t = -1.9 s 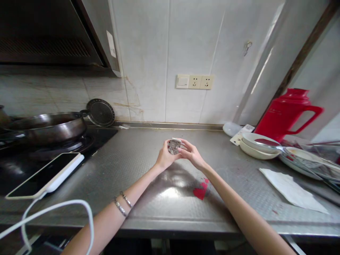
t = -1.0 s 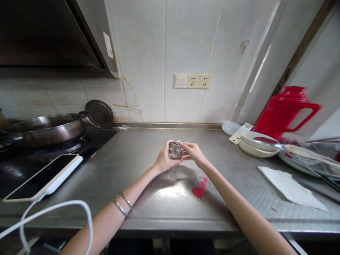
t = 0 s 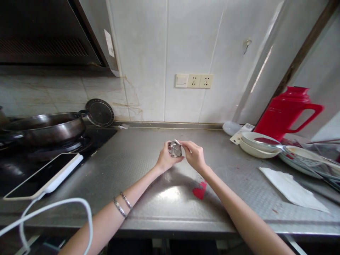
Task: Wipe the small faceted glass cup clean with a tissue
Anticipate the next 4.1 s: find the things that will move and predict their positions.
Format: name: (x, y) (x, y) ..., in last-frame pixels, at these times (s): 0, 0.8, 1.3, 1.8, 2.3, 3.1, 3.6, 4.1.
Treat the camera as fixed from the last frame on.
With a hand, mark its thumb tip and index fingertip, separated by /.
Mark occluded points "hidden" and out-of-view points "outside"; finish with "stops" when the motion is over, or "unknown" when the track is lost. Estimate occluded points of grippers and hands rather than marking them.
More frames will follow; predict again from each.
small folded white tissue: (177, 142) (173, 147) (174, 146) (176, 145) (176, 143) (181, 141) (177, 147) hidden
right hand: (184, 146)/(177, 145) (178, 150)/(171, 149) (180, 148)/(173, 147) (181, 146)/(175, 146) (180, 145)/(176, 142) (185, 142)/(181, 144) (180, 147)/(175, 146) (176, 156)/(169, 155)

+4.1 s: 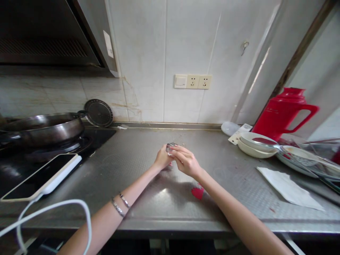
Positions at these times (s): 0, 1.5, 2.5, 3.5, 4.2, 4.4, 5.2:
small folded white tissue: hidden (174, 144) hidden (176, 144) (174, 146) (183, 138) (178, 145)
left hand: (178, 155)/(173, 149) (177, 148)/(176, 153) (180, 159)/(172, 142) (182, 164)/(174, 143) (177, 160)/(170, 143) (178, 161)/(172, 142) (177, 158)/(170, 143)
right hand: (175, 156)/(167, 155) (177, 146)/(174, 143) (173, 151)/(173, 142) (179, 143)/(176, 145) (175, 151)/(170, 150) (184, 142)/(179, 140) (175, 156)/(165, 153)

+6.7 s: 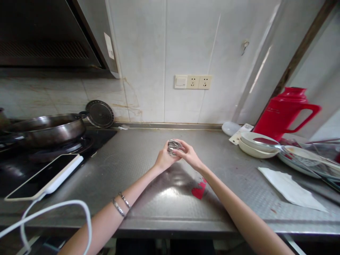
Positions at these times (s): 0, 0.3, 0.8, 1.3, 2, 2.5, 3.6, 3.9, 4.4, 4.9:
left hand: (182, 156)/(176, 144) (183, 164)/(168, 137) (181, 162)/(174, 142) (181, 163)/(175, 144) (178, 160)/(171, 143) (182, 162)/(174, 142) (182, 162)/(175, 142) (183, 164)/(177, 143) (183, 162)/(175, 144) (178, 156)/(171, 143)
right hand: (174, 150)/(173, 141) (175, 149)/(174, 143) (178, 144)/(176, 145) (180, 146)/(175, 146) (177, 149)/(173, 146) (184, 141)/(180, 139) (181, 144)/(176, 144) stops

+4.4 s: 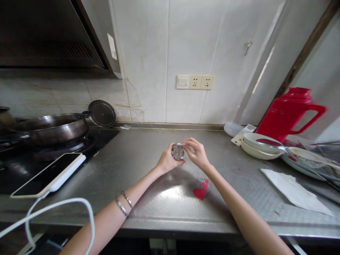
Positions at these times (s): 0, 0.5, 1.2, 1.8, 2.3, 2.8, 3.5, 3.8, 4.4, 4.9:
small folded white tissue: (181, 145) (180, 144) (176, 144) (174, 148) (178, 147) (178, 145) (177, 142) (178, 139) (176, 143) (173, 144)
left hand: (184, 162)/(177, 145) (180, 156)/(173, 143) (180, 156)/(173, 146) (179, 155)/(173, 148) (183, 156)/(177, 148) (183, 159)/(174, 138) (180, 159)/(173, 143) stops
right hand: (184, 145)/(180, 147) (184, 145)/(180, 146) (181, 148)/(175, 148) (179, 152)/(171, 151) (181, 144)/(177, 143) (177, 144)/(175, 139) (178, 141)/(176, 144) (181, 139)/(179, 142) (179, 143)/(177, 146) (177, 147)/(171, 145)

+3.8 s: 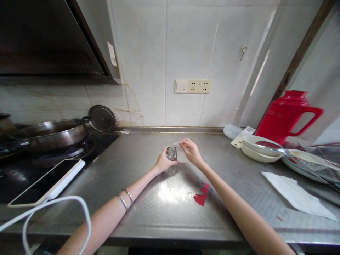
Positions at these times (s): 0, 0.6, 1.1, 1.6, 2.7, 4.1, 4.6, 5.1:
small folded white tissue: (177, 143) (175, 147) (172, 149) (175, 145) (180, 140) (180, 143) (174, 147) (178, 142)
right hand: (180, 144)/(178, 146) (178, 147)/(176, 151) (177, 152)/(170, 150) (178, 153)/(171, 150) (183, 143)/(178, 143) (182, 143)/(181, 148) (177, 148)/(173, 148) (180, 145)/(176, 144)

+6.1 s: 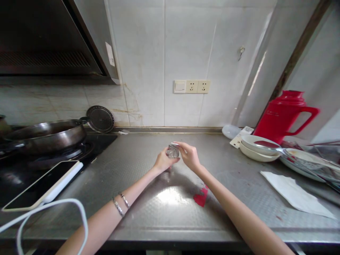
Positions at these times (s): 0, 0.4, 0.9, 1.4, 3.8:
small folded white tissue: (174, 145) (176, 146) (174, 146) (182, 139) (180, 148)
left hand: (179, 158)/(174, 150) (177, 158)/(174, 151) (179, 154)/(174, 151) (178, 156)/(174, 152) (166, 146)/(177, 149)
right hand: (179, 146)/(173, 144) (177, 156)/(167, 153) (179, 150)/(172, 145) (185, 141)/(182, 142) (183, 159)/(174, 154)

